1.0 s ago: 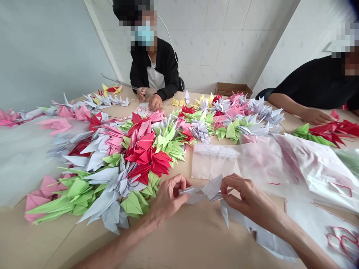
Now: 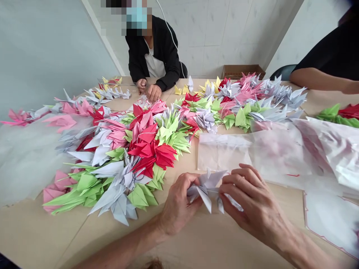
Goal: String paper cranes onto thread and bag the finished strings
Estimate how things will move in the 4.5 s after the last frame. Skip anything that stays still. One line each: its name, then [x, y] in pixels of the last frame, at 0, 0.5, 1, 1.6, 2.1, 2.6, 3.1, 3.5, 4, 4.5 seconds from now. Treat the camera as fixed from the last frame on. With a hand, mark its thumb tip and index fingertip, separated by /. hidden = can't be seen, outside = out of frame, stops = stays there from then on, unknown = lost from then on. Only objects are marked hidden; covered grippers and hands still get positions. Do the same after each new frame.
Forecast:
string of pale lavender paper cranes: [210, 188] [211, 187] [221, 193] [217, 200] [218, 193] [216, 193] [215, 184] [209, 183] [210, 189] [211, 185]
left hand: [203, 196]/[199, 187] [195, 185]/[192, 172] [208, 206]/[207, 168] [204, 197]/[208, 203] [197, 194]/[205, 198] [201, 193]/[203, 194] [219, 186]/[215, 181] [217, 180]/[212, 175] [221, 184]/[222, 178] [214, 173]/[219, 171]
right hand: [225, 194]/[219, 196] [227, 205]/[221, 181] [241, 194]/[235, 195] [241, 198]/[240, 207] [233, 186]/[227, 182] [233, 184]/[224, 179] [234, 186]/[227, 173] [234, 201]/[225, 182] [248, 193]/[239, 173] [248, 184]/[240, 168]

